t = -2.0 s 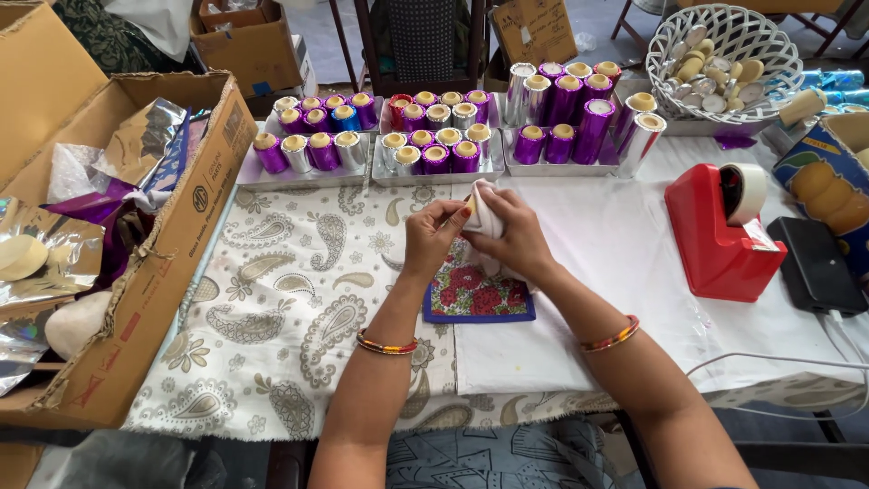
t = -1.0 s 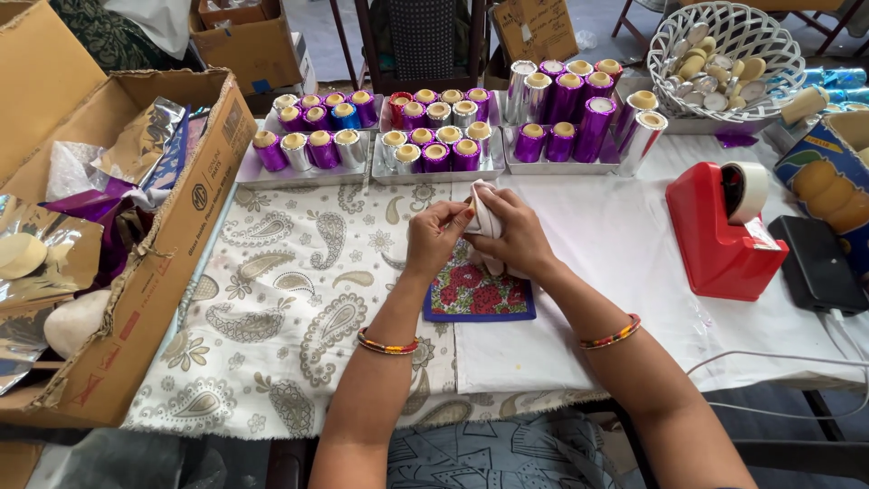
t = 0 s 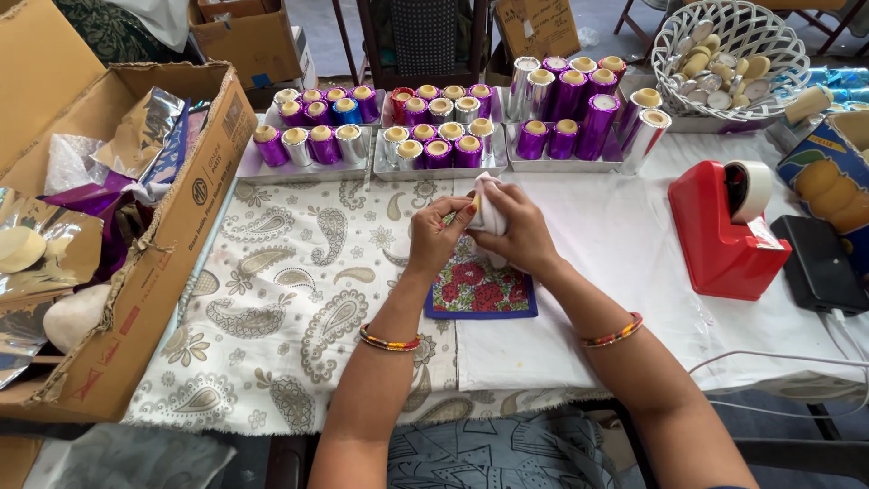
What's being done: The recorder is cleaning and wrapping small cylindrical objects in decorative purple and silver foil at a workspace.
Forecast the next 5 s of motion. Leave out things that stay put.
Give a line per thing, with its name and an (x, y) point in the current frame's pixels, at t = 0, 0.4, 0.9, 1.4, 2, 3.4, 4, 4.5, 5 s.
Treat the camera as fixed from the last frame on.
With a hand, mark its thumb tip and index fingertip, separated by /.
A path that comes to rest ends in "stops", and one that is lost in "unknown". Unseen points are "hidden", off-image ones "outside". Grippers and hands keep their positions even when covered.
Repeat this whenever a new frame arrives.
pale pink cloth: (489, 212) (481, 212) (487, 218) (483, 217) (481, 219) (495, 247) (495, 237) (502, 253) (512, 171)
left hand: (473, 207)/(474, 203) (472, 207)/(468, 205) (475, 210)/(471, 207) (473, 210)/(471, 209) (472, 210)/(469, 213) (469, 206)/(472, 204) (466, 202)/(467, 205) (495, 223)/(478, 201) (468, 212)/(452, 172)
right hand: (471, 234)/(484, 182) (472, 242)/(473, 192) (470, 240)/(477, 187) (472, 243)/(476, 186) (471, 244)/(477, 190) (489, 205)/(478, 202) (479, 215)/(482, 183) (499, 195)/(492, 194) (494, 209)/(508, 180)

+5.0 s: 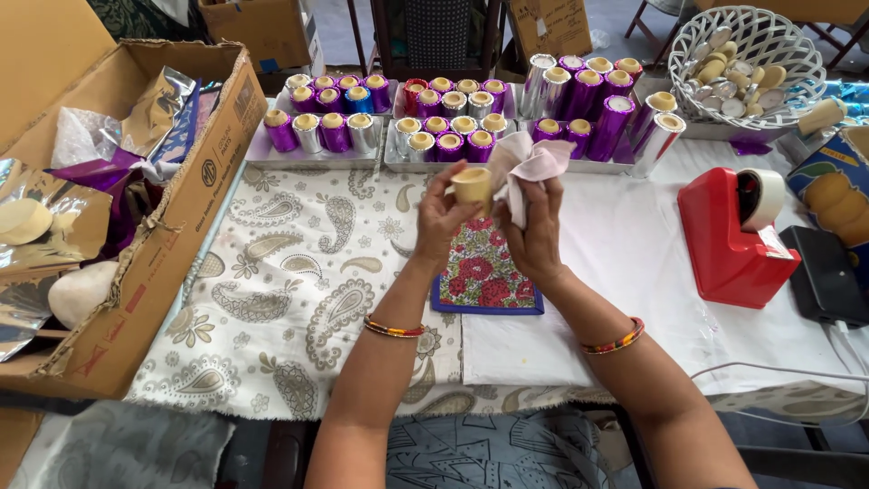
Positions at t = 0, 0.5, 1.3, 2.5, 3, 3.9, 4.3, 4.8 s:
small cream cylinder: (472, 187) (462, 203) (463, 212) (471, 219) (457, 197) (473, 229) (469, 234) (474, 241)
pale pink cloth: (525, 166) (491, 203) (488, 225) (493, 226) (533, 175) (592, 200) stops
left hand: (478, 205)/(464, 164) (446, 179)/(462, 185) (446, 186)/(464, 197) (453, 190)/(465, 192) (453, 187)/(449, 181) (440, 213)/(455, 176) (242, 222)/(225, 206) (26, 353)/outside
right hand: (505, 203)/(521, 175) (476, 231)/(483, 199) (468, 228)/(480, 211) (496, 224)/(475, 194) (543, 192)/(543, 168) (470, 253)/(468, 203) (466, 250)/(471, 200) (465, 263)/(471, 212)

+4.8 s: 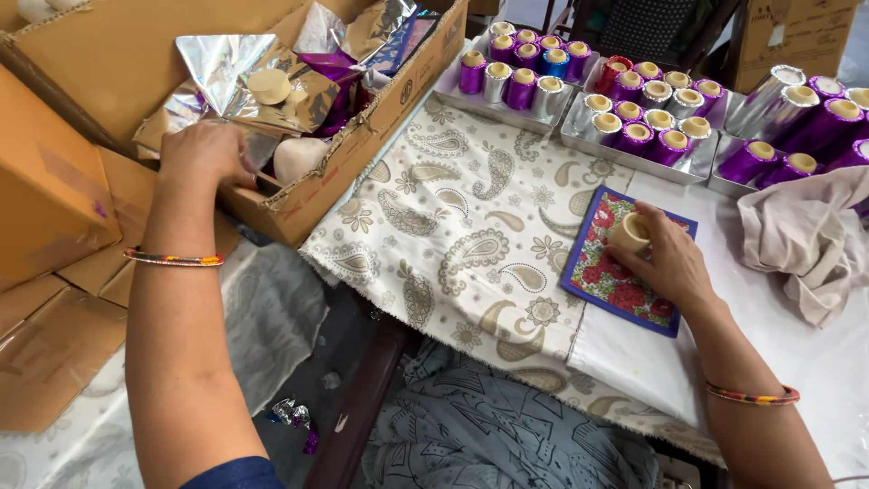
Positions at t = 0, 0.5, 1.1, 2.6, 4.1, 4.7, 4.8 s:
square purple foil sheet: hidden hidden hidden hidden (232, 76) (246, 50) (254, 51)
long holographic silver and purple foil sheet: (179, 115) (179, 131) (153, 103) (146, 93) (168, 96) stops
left hand: (251, 182)/(239, 151) (273, 188)/(262, 182) (227, 147)/(235, 151) (263, 154)/(247, 141) (256, 107)/(245, 106) (287, 89)/(272, 78) (249, 62)/(247, 56)

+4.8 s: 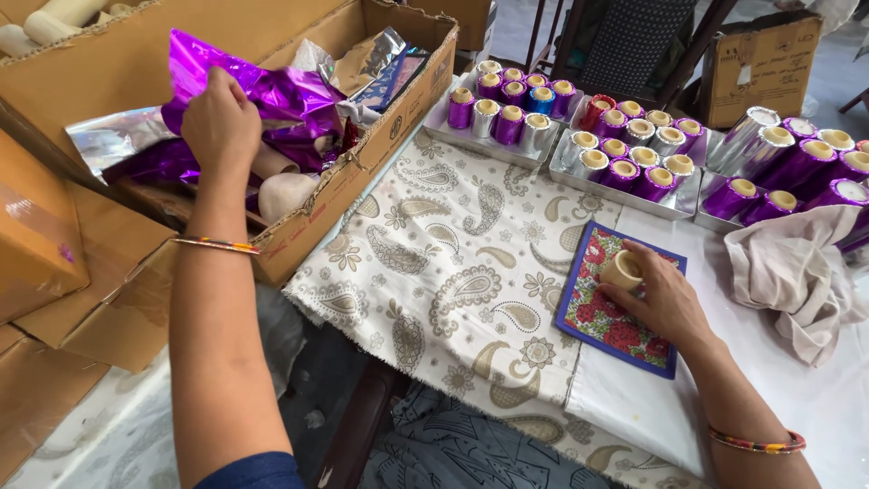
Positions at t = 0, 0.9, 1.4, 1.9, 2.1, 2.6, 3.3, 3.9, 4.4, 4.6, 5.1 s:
small cream cylinder: (622, 270) (619, 271) (607, 284) (619, 285) (623, 286) (723, 238) (605, 291) (608, 278) (610, 274) (612, 271) (617, 271)
square purple foil sheet: (244, 90) (452, 94) (631, 231) (614, 230) (610, 228) (614, 281) (627, 274) (620, 284) stops
left hand: (239, 99)/(237, 93) (460, 131)/(452, 98) (596, 215)/(598, 214) (578, 235)/(588, 192) (577, 237)/(585, 186) (592, 270)/(613, 230) (589, 277)/(608, 220) (583, 233)/(590, 211) (276, 208)/(264, 193) (234, 229)/(226, 220) (279, 207)/(275, 212)
right hand: (604, 291)/(627, 244) (600, 291)/(626, 244) (627, 274)/(631, 253) (614, 284)/(663, 225) (612, 279)/(675, 225) (683, 241)/(773, 224) (592, 307)/(596, 269) (597, 295)/(607, 253) (602, 295)/(611, 248) (605, 292)/(616, 244) (608, 293)/(620, 245)

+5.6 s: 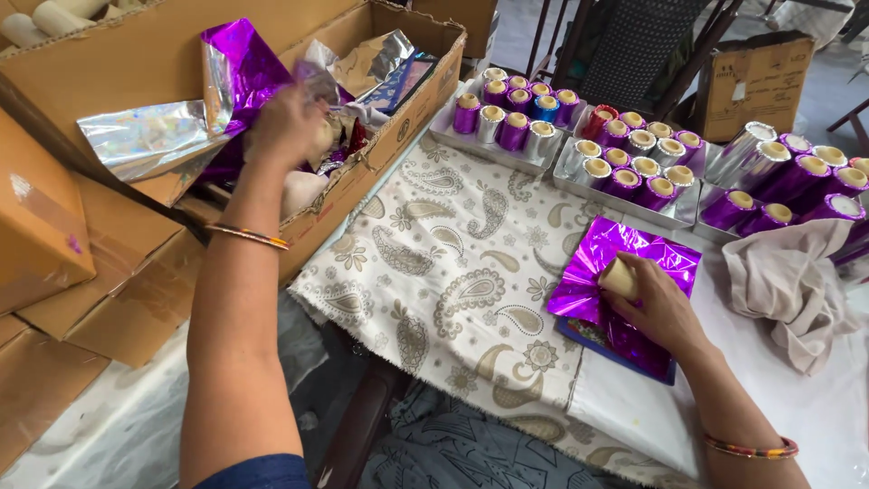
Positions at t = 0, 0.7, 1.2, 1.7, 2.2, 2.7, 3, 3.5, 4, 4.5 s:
long holographic silver and purple foil sheet: (147, 140) (196, 98) (210, 107) (233, 144) (214, 139) stops
left hand: (323, 109)/(304, 88) (150, 97)/(143, 61) (169, 112)/(129, 62) (182, 112)/(198, 117) (281, 219)/(271, 223) (244, 179)/(242, 159) (268, 214)/(255, 187) (279, 213)/(256, 219) (270, 192)/(246, 173) (327, 124)/(309, 115)

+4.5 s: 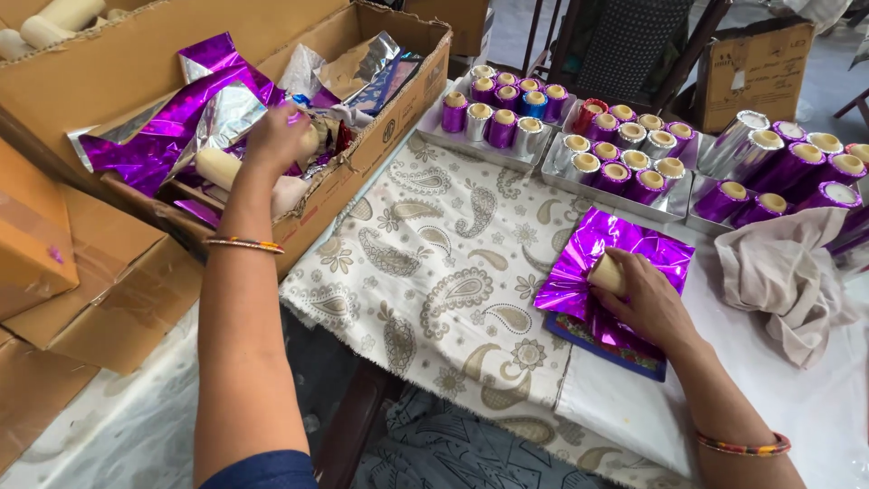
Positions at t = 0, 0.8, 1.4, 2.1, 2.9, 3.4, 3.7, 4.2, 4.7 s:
small cream cylinder: (608, 273) (608, 275) (609, 276) (615, 272) hidden hidden (646, 260) hidden hidden
square purple foil sheet: (615, 281) (615, 281) (615, 281) (615, 281) (615, 281) (615, 281) (615, 248) (565, 250) (248, 145)
small silver and purple foil piece: hidden hidden (245, 122) (429, 179) (618, 238) (607, 276) (594, 289) (601, 287) (592, 287)
left hand: (315, 128)/(296, 119) (257, 158)/(258, 157) (200, 80)/(195, 89) (272, 110)/(285, 101) (585, 234)/(591, 206) (578, 252)/(576, 229) (555, 219)/(550, 225) (550, 194)/(542, 197) (241, 111)/(249, 117)
right hand: (598, 291)/(612, 246) (600, 297)/(612, 250) (600, 297)/(613, 250) (606, 291)/(625, 244) (621, 280)/(639, 238) (623, 271)/(643, 246) (627, 271)/(641, 242) (610, 279)/(640, 230) (602, 279)/(629, 241)

